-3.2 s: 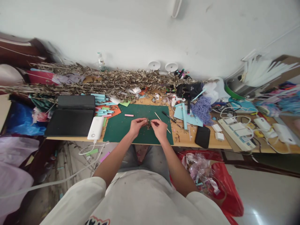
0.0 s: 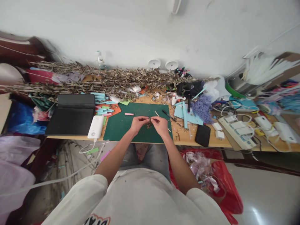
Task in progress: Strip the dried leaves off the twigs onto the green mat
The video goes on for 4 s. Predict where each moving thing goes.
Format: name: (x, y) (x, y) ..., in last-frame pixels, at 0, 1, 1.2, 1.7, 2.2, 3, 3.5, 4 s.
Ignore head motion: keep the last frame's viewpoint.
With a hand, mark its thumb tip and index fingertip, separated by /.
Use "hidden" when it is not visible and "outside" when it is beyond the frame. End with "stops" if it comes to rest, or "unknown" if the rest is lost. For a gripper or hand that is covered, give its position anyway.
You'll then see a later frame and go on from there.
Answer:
left hand: (150, 120)/(149, 119) (148, 120)/(147, 118) (148, 119)/(147, 117) (148, 119)/(147, 117) (149, 120)/(147, 118) (149, 120)/(148, 118) (149, 119)/(149, 117) (143, 121)/(148, 118)

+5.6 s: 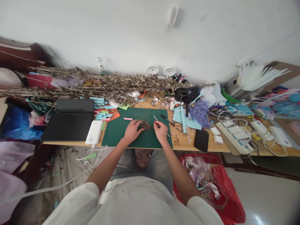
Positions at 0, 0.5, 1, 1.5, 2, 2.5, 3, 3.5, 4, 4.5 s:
small pink paper tube: (128, 119) (128, 119) (128, 119) (128, 119) (143, 124) (143, 128) (136, 128) (142, 131) (145, 129) (145, 129)
left hand: (143, 129)/(142, 122) (143, 125)/(145, 116) (159, 121)/(161, 109) (131, 120)/(130, 119) (143, 126)/(143, 123) (142, 131)/(142, 128) (138, 129)/(140, 128) (146, 131)/(146, 130) stops
right hand: (155, 124)/(153, 123) (150, 128)/(148, 126) (163, 117)/(162, 110) (156, 126)/(153, 125) (148, 124)/(149, 121) (146, 128)/(146, 127) (151, 126)/(149, 123) (153, 123)/(151, 123) (150, 127)/(148, 125) (147, 129)/(145, 128)

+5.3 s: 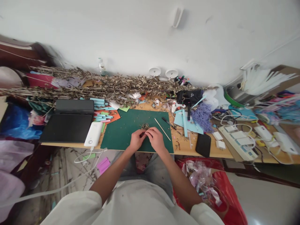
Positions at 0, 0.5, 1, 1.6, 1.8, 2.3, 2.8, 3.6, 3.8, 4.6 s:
small pink paper tube: (144, 133) (145, 132) (145, 132) (144, 133) (144, 133) (142, 131) (140, 127) (147, 130) stops
left hand: (146, 134)/(147, 133) (147, 134)/(147, 133) (147, 134)/(147, 133) (146, 134)/(147, 133) (146, 134)/(147, 133) (144, 130)/(145, 131) (143, 128)/(143, 126) (150, 130)/(151, 129) (151, 131)/(152, 128) (149, 132)/(152, 130)
right hand: (147, 132)/(145, 132) (148, 133)/(145, 133) (147, 132)/(146, 133) (146, 133)/(145, 132) (147, 134)/(145, 133) (149, 129)/(146, 127) (152, 126)/(151, 124) (155, 126)/(157, 125) (153, 127)/(155, 125) (150, 131)/(148, 130)

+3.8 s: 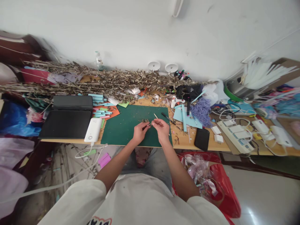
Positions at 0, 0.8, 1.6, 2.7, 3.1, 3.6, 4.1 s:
thin wooden stick: (159, 121) (159, 121) (159, 123) (150, 121) (151, 120) (157, 120) (160, 120)
right hand: (153, 123)/(154, 120) (149, 127)/(147, 126) (159, 123)/(158, 122) (154, 123)/(153, 123) (156, 121)/(155, 121) (158, 122)/(157, 121) (159, 123)/(159, 124)

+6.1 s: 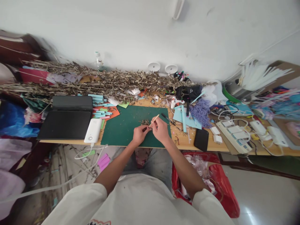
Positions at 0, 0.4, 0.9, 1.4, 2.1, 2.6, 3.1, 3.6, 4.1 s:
small pink paper tube: (147, 128) (147, 128) (147, 128) (147, 128) (147, 128) (147, 128) (147, 128) (143, 123) (137, 123)
thin wooden stick: (154, 120) (153, 119) (152, 121) (152, 120) (152, 121) (154, 120) (153, 121) (167, 116) (158, 121)
left hand: (150, 129)/(150, 128) (149, 129)/(150, 128) (150, 129)/(149, 129) (149, 129)/(149, 129) (149, 130)/(149, 128) (149, 129)/(149, 128) (149, 129)/(149, 128) (147, 125)/(147, 123) (140, 123)/(140, 121)
right hand: (153, 122)/(151, 123) (151, 123)/(150, 123) (152, 122)/(150, 123) (152, 122)/(150, 123) (151, 122)/(149, 123) (152, 122)/(151, 122) (152, 122)/(150, 123) (165, 116)/(164, 114) (152, 130)/(152, 126)

